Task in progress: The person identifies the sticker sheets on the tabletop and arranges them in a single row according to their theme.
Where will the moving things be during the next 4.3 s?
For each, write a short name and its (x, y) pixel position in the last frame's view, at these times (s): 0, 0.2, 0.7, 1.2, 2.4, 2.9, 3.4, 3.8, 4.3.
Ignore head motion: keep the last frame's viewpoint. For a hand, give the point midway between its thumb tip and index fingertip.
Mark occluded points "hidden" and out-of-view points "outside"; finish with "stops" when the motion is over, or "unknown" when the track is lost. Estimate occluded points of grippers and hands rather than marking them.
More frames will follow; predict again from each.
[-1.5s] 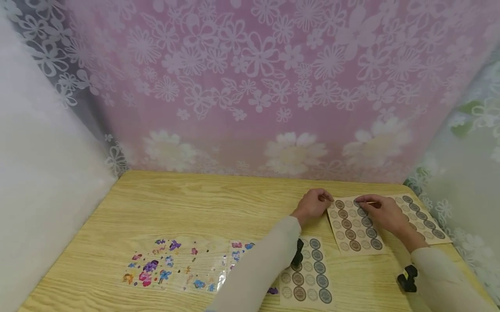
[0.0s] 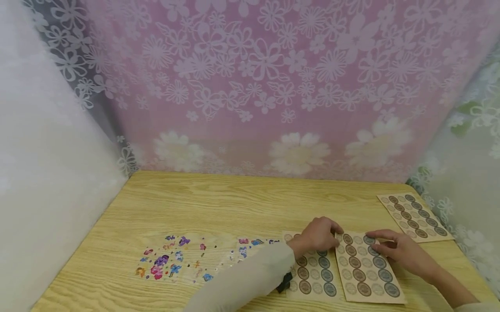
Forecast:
right hand: (373, 238) (370, 239) (366, 240) (367, 242) (367, 244) (369, 246) stops

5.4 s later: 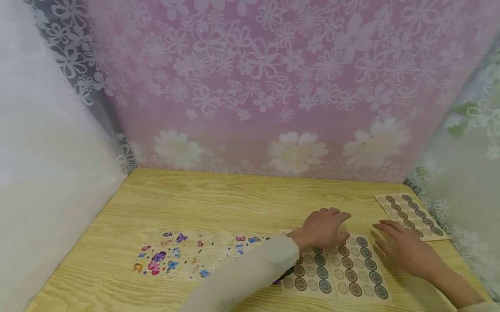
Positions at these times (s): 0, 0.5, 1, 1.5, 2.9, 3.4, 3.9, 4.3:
tan sheet of round stickers: (410, 216) (410, 216) (408, 216) (404, 216) (386, 225) (389, 225) stops
left hand: (355, 224) (366, 209) (366, 207) (358, 205) (356, 205) (360, 208) (362, 215) (362, 215)
right hand: (377, 233) (404, 207) (413, 205) (405, 207) (385, 203) (384, 203) (381, 202) (378, 202)

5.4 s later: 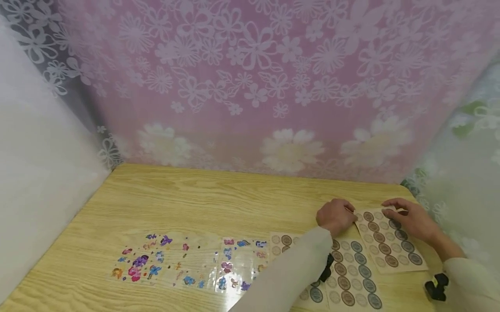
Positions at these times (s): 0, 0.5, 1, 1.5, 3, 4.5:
tan sheet of round stickers: (389, 239) (405, 244) (415, 271) (413, 276) (409, 279) (409, 280)
left hand: (360, 214) (375, 217) (381, 239) (381, 245) (378, 248) (377, 244)
right hand: (386, 208) (398, 210) (405, 234) (402, 242) (402, 247) (404, 248)

